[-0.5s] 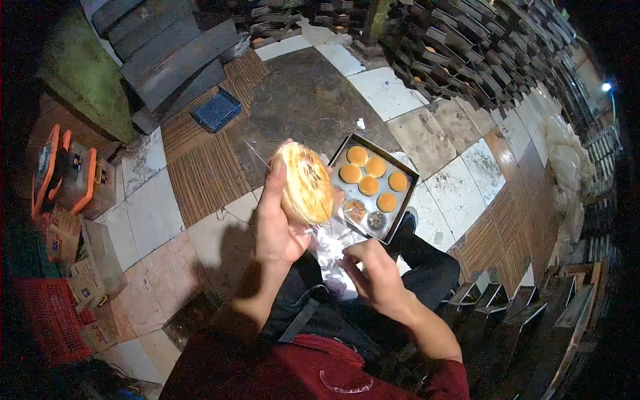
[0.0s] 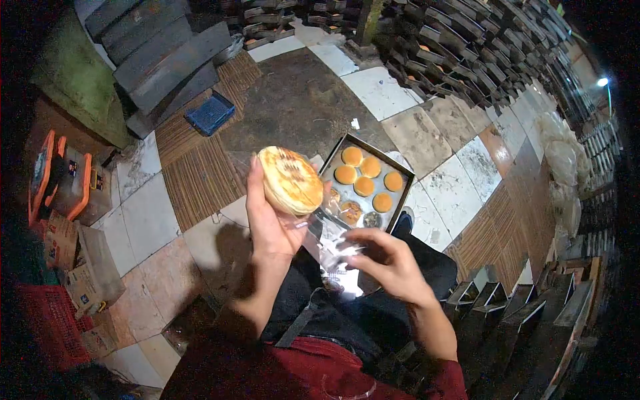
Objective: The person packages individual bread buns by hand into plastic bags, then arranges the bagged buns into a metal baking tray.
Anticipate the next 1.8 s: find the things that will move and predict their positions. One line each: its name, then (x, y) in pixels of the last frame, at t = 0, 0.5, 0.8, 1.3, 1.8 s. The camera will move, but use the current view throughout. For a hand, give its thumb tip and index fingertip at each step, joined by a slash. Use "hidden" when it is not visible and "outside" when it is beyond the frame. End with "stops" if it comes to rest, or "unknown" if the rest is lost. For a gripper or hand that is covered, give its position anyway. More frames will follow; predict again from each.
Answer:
swirl-topped bun in clear plastic bag: (291, 181) (268, 176) (319, 259) (298, 269) (307, 273)
left hand: (245, 159)/(286, 154) (236, 166)/(277, 163) (320, 369)/(360, 368) (277, 231)/(274, 235) (289, 264)/(283, 260)
right hand: (352, 265)/(351, 237) (361, 328)/(363, 276) (328, 265)/(337, 232) (319, 238)/(317, 246) (345, 262)/(341, 268)

